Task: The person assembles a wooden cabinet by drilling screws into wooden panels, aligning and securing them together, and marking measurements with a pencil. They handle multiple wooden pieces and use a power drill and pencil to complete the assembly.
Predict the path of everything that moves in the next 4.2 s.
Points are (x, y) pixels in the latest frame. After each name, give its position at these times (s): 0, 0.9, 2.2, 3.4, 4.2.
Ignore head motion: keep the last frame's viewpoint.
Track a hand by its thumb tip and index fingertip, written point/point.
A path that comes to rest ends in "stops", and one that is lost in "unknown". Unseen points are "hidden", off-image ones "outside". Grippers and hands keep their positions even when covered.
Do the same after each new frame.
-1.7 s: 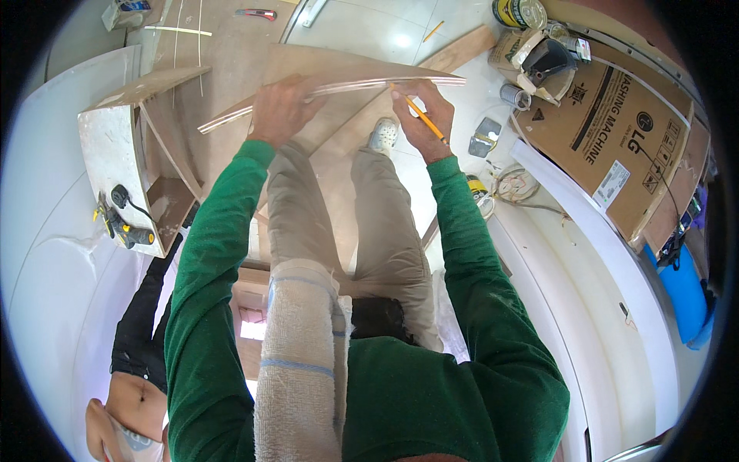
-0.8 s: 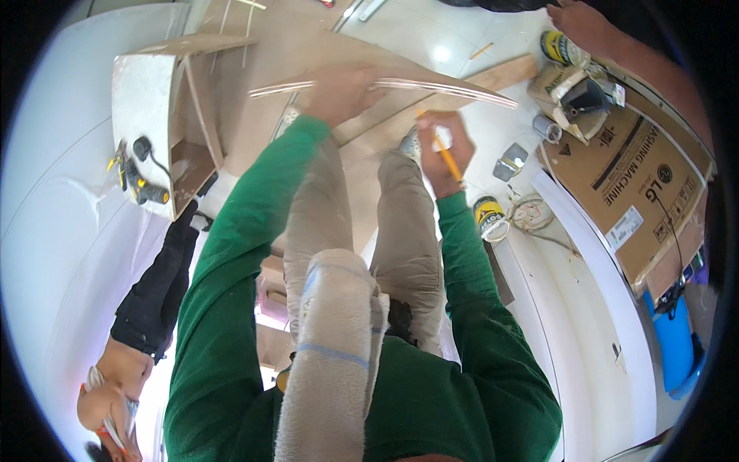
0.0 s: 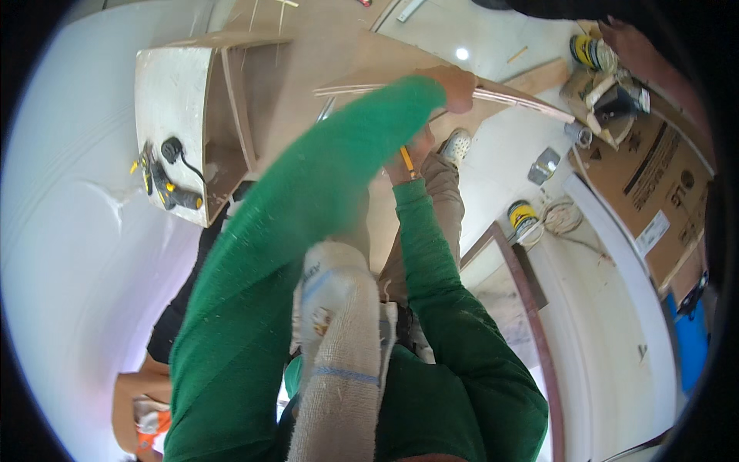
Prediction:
yellow pencil: (406, 159) (386, 140) (409, 133) (408, 137) (454, 210)
left hand: (459, 102)/(469, 88) (463, 102)/(452, 88) (462, 96)/(457, 83) (463, 97)/(466, 85) (462, 90)/(449, 71)
right hand: (381, 117)/(389, 103) (376, 106)/(383, 99) (398, 99)/(407, 98) (398, 102)/(409, 98) (445, 189)/(446, 192)

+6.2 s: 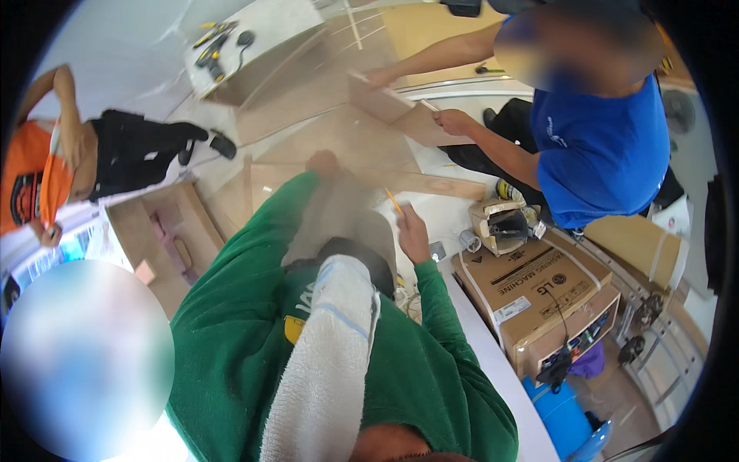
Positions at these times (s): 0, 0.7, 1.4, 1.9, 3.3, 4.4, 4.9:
yellow pencil: (395, 203) (397, 222) (395, 215) (394, 209) (421, 177) (415, 96) (416, 95)
left hand: (333, 162)/(333, 158) (310, 277)/(308, 278) (259, 297)/(257, 290) (300, 242)/(297, 232) (323, 228)/(324, 222) (351, 232)/(351, 226) (354, 231)/(354, 224)
right hand: (399, 217)/(396, 217) (400, 229)/(398, 224) (437, 242)/(440, 235) (388, 209)/(389, 203) (407, 174)/(408, 170) (401, 99)/(401, 95) (402, 98)/(402, 93)

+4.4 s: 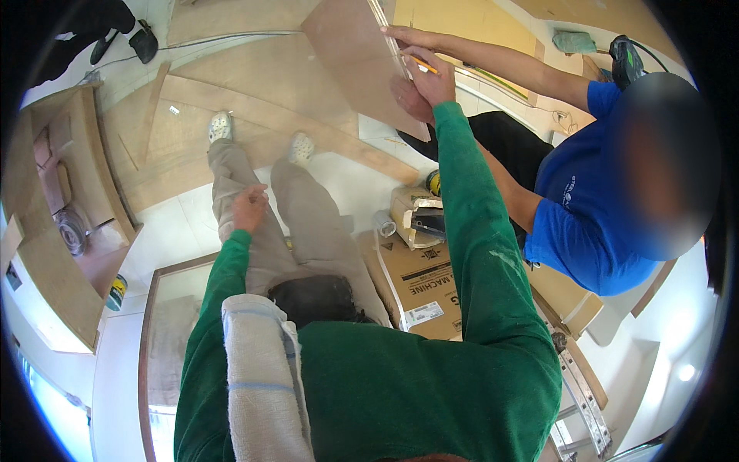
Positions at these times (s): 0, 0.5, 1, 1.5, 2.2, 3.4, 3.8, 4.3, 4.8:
yellow pencil: (423, 64) (425, 63) (425, 63) (422, 60) (355, 199) (104, 368) hidden hidden hidden
left hand: (263, 197)/(265, 188) (267, 196)/(270, 187) (264, 199)/(265, 191) (265, 198)/(266, 191) (231, 226)/(231, 221) (175, 295)/(173, 287) (159, 304)/(158, 296) (107, 299)/(106, 293) (57, 269)/(57, 263)
right hand: (405, 59)/(405, 54) (405, 58)/(407, 52) (410, 59)/(410, 54) (406, 57)/(409, 53) (339, 198)/(340, 194) (113, 375)/(105, 363) unknown

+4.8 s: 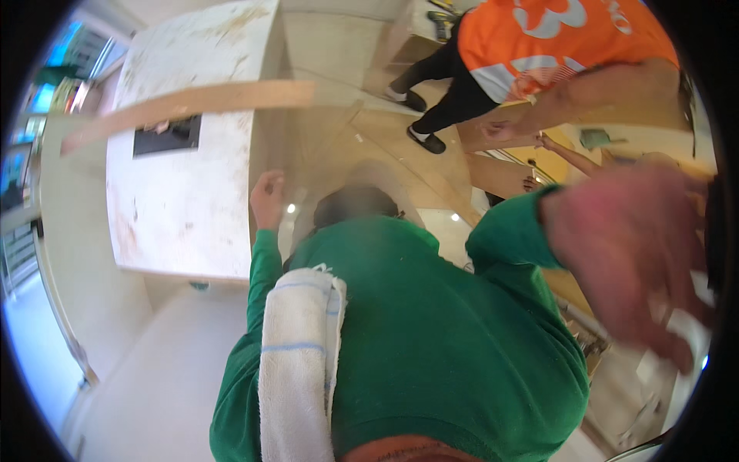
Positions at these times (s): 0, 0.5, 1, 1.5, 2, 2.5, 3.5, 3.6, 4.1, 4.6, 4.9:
black and yellow cordless drill: (440, 23) (440, 23) (440, 23) (440, 23) (440, 23) (440, 23) (433, 19) (433, 20) (436, 34) (364, 19) (305, 2)
long flat plywood strip: (185, 104) (185, 104) (185, 104) (185, 104) (185, 104) (185, 104) (184, 120) (181, 118) (180, 119) (180, 108) (192, 98)
left hand: (280, 182)/(281, 177) (228, 124)/(226, 127) (191, 112)/(189, 116) (188, 117)/(192, 118) (188, 111)/(190, 115) (248, 82)/(254, 85) (271, 131)/(276, 133) (275, 129)/(279, 131) (283, 128)/(288, 129) (291, 112)/(288, 112) (302, 102)/(297, 96)

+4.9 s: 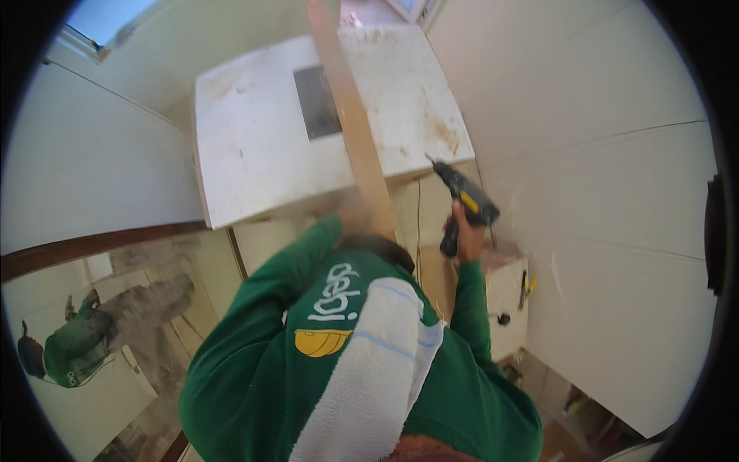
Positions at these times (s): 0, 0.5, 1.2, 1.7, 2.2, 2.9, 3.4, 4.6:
black and yellow cordless drill: (466, 199) (392, 164) (372, 152) (373, 148) (374, 147) (379, 147) (372, 137) (335, 17)
long flat plywood strip: (351, 113) (369, 134) (375, 139) (379, 143) (379, 142) (366, 129) (366, 129) (359, 98)
left hand: (374, 223)/(378, 216) (384, 214)/(383, 213) (390, 217)/(386, 218) (393, 221)/(386, 221) (394, 221)/(387, 220) (376, 195)/(376, 187) (386, 178)/(385, 176) (388, 182)/(387, 179)
right hand: (455, 205)/(452, 215) (405, 182)/(416, 190) (398, 179)/(408, 167) (404, 178)/(410, 166) (407, 179)/(412, 166) (409, 183)/(415, 168) (409, 177)/(415, 164) (345, 36)/(351, 36)

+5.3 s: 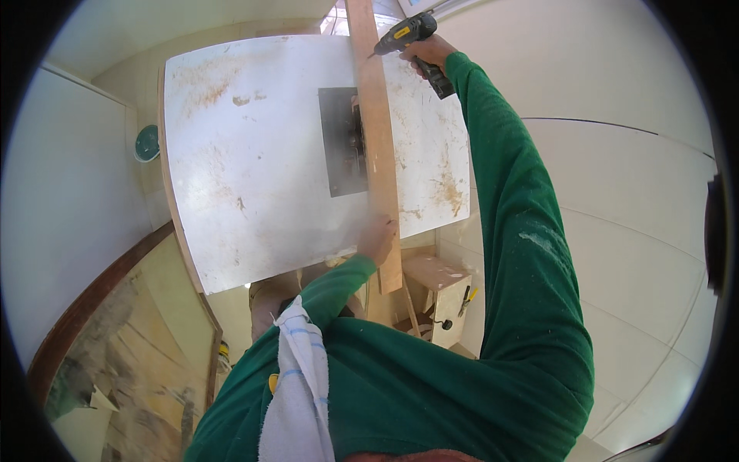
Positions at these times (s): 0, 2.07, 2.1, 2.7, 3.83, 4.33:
black and yellow cordless drill: (410, 35) (402, 328) (407, 325) (441, 298) hidden hidden
long flat plywood strip: (376, 133) (373, 171) (373, 171) (373, 171) (402, 153) (397, 81)
left hand: (392, 233)/(391, 232) (329, 300)/(330, 296) (328, 302)/(327, 297) (378, 310)/(377, 308) (256, 318)/(256, 317) (275, 336)/(274, 335)
right hand: (401, 56)/(403, 55) (395, 331)/(398, 334) (400, 328)/(404, 331) (434, 295)/(435, 303) (428, 229)/(422, 233) (638, 300)/(639, 281)

